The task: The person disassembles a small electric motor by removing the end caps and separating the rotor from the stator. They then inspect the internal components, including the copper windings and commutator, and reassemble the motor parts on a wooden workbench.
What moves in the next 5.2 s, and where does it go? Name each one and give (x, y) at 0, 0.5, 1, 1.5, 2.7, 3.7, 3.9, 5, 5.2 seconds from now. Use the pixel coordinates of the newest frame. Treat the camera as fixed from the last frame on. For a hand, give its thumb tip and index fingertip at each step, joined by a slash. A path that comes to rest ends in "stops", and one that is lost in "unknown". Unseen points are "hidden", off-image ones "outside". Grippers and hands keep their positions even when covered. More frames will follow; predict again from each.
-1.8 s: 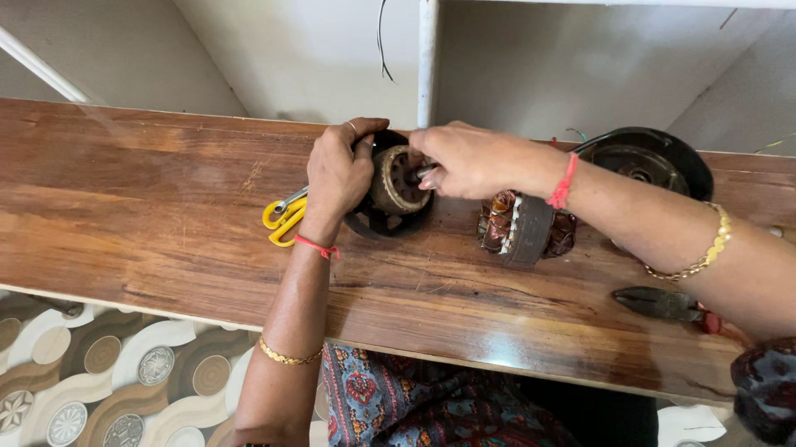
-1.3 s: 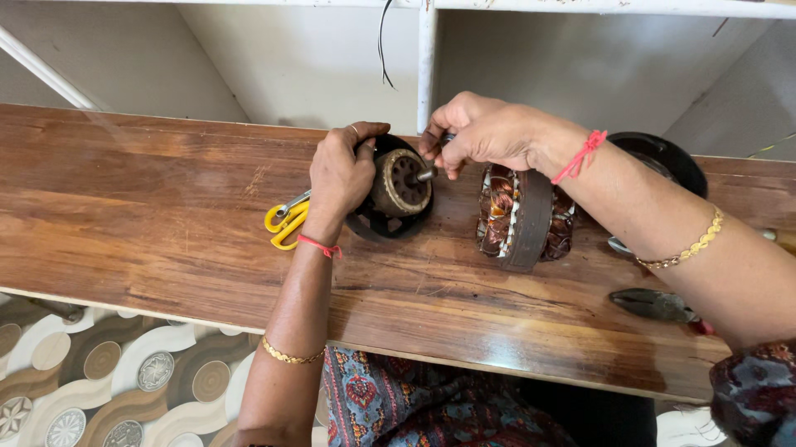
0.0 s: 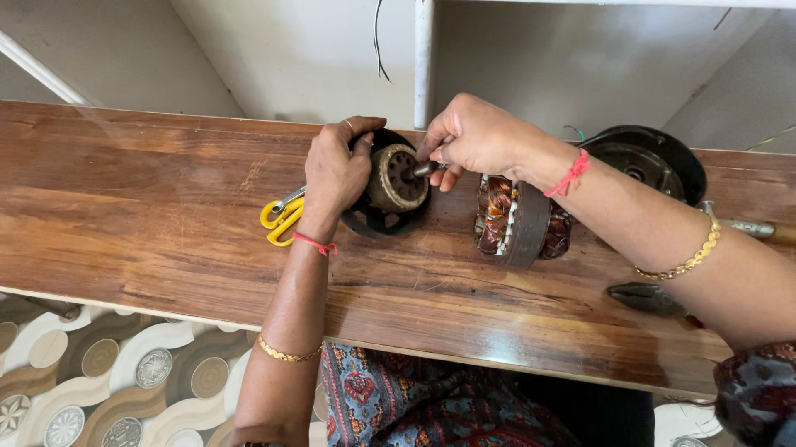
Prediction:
small thin dark washer: (432, 164) (463, 156) (446, 216) (459, 206) (443, 165) (427, 173) (423, 174) hidden hidden
left hand: (368, 136)/(379, 120) (366, 159)/(353, 138) (431, 220)/(447, 204) (440, 207)/(450, 198) (366, 159)/(363, 148) (376, 133)/(380, 126) stops
right hand: (433, 153)/(420, 158) (477, 152)/(453, 120) (458, 220)/(480, 161) (479, 210)/(474, 133) (440, 184)/(439, 163) (434, 175)/(440, 171) (428, 184)/(430, 170) (437, 173)/(446, 173) (442, 172)/(437, 172)

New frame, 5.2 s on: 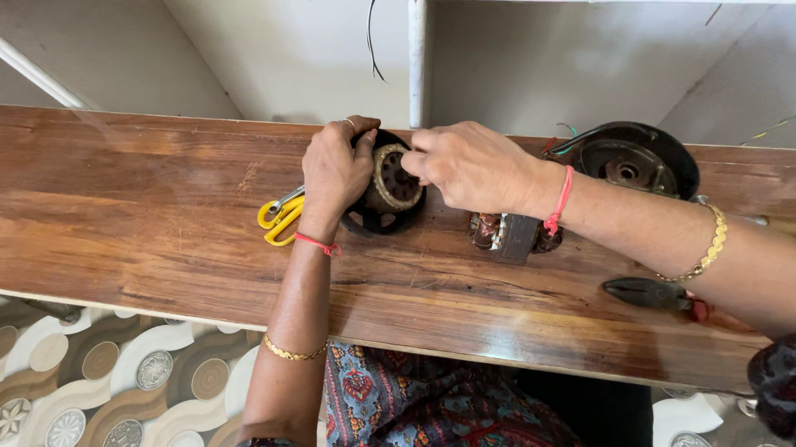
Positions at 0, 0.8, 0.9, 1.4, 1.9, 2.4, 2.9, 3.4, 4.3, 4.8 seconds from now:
right hand: (436, 169)/(431, 168) (431, 171)/(425, 165) (430, 169)/(419, 162) (415, 176)/(423, 167) (404, 170)/(430, 177) (425, 177)/(435, 166) (430, 174)/(424, 166) (434, 166)/(428, 160) (429, 168)/(429, 163) (425, 165)/(420, 163)

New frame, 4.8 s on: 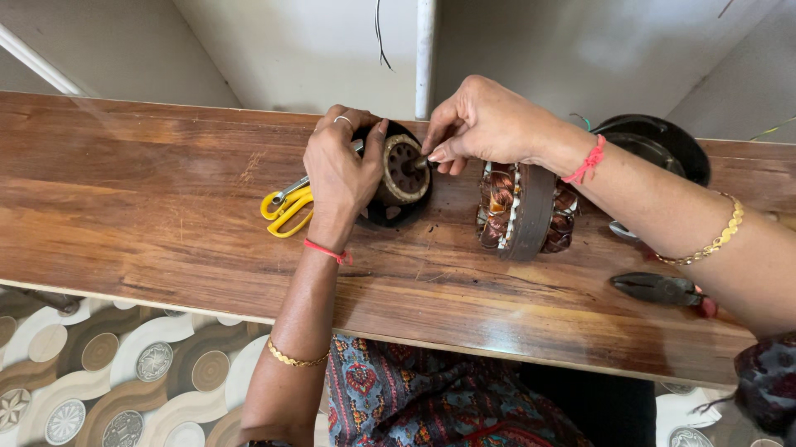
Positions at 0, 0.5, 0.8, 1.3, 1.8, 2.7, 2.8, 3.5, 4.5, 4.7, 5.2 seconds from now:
small thin dark washer: (424, 159) (427, 150) (428, 152) (431, 152) (430, 153) (432, 154) (435, 142) (436, 139) (439, 130) (440, 130) (430, 155)
left hand: (385, 121)/(373, 121) (440, 170)/(424, 135) (436, 168)/(422, 144) (435, 167)/(423, 146) (436, 168)/(424, 147) (438, 170)/(426, 147) (438, 170)/(426, 148) (434, 168)/(428, 147) (432, 173)/(424, 151) (432, 173)/(418, 158) (421, 172)/(417, 152)
right hand: (432, 156)/(426, 154) (434, 150)/(432, 147) (432, 149)/(431, 147) (433, 144)/(431, 149) (434, 148)/(432, 146) (434, 151)/(434, 151) (436, 135)/(438, 137) (433, 131)/(436, 130) (438, 121)/(443, 124) (439, 120)/(442, 123) (429, 151)/(434, 147)

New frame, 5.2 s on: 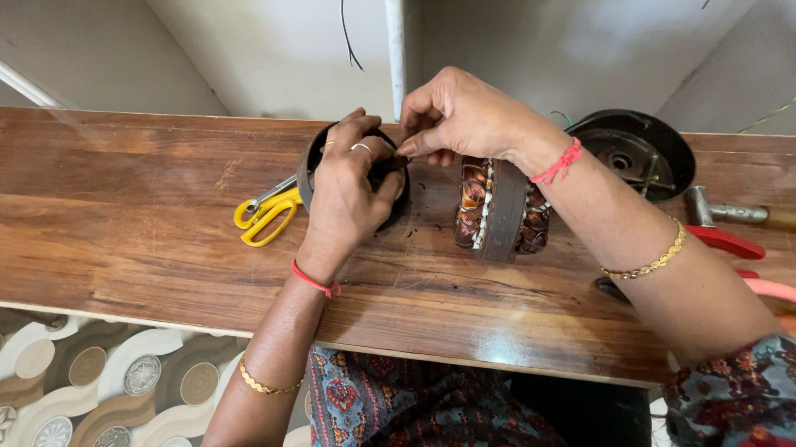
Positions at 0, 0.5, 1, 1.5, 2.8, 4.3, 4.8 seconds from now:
small thin dark washer: (402, 156) (405, 159) (405, 146) (403, 139) (623, 110) hidden hidden
short black spacer sleeve: hidden hidden hidden hidden hidden (394, 165) (417, 142)
left hand: (394, 174)/(388, 155) (399, 179)/(394, 158) (399, 180)/(393, 153) (410, 176)/(399, 152) (449, 176)/(403, 138) (346, 97)/(350, 96) (344, 124)/(355, 108)
right hand: (401, 153)/(406, 148) (405, 154)/(410, 152) (403, 144)/(407, 143) (402, 136)/(406, 134) (651, 90)/(633, 81) (517, 148)/(517, 118) (389, 182)/(417, 160)

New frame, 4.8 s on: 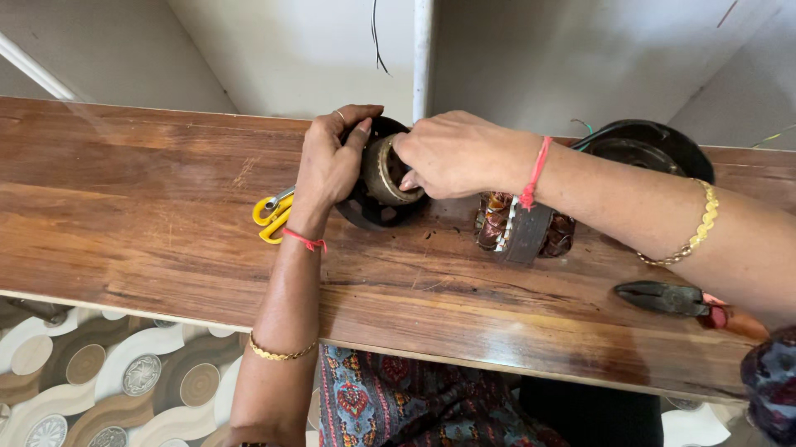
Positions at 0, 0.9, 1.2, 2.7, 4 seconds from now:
black vented end cap with rotor: (379, 173) (391, 174) (385, 171) (396, 174) (430, 169)
stator with copper windings: (525, 228) (525, 228) (525, 228) (525, 228) (549, 194)
black end cap holding long bolts: (647, 149) (647, 149) (647, 149) (638, 171) (643, 166)
short black spacer sleeve: (439, 143) (490, 97) (672, 109) hidden hidden
left hand: (366, 124)/(376, 109) (366, 119)/(379, 107) (360, 116)/(374, 105) (374, 116)/(384, 104) (531, 200)/(489, 140)
right hand: (409, 182)/(436, 161) (505, 119)/(527, 103) (680, 134)/(677, 109) (690, 160)/(705, 146) (702, 163)/(704, 150)

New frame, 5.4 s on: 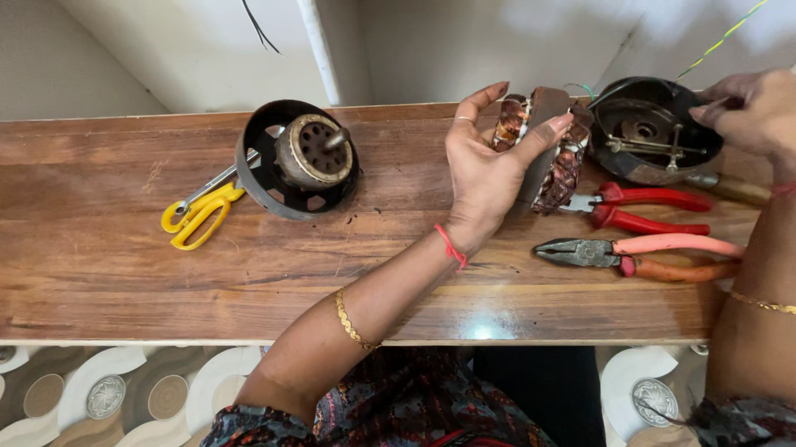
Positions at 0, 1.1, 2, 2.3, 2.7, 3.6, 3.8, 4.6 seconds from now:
black vented end cap with rotor: (298, 159) (298, 159) (355, 174) (384, 199) (389, 203) (350, 178) (346, 177) (344, 158)
stator with copper windings: (542, 147) (529, 176) stops
black end cap holding long bolts: (654, 129) (644, 143) stops
left hand: (554, 124)/(510, 83) (291, 112)/(235, 90) (386, 169)/(332, 102) (361, 181)/(294, 124) (377, 181)/(362, 150) (316, 102)/(336, 106) (364, 140)/(362, 91) (376, 98)/(394, 99)
right hand: (694, 107)/(705, 93) (503, 313)/(495, 287) (378, 248)/(407, 152) (380, 237)/(387, 196) (379, 247)/(389, 200) (353, 233)/(371, 149) (359, 231)/(371, 153) (359, 213)/(328, 194)

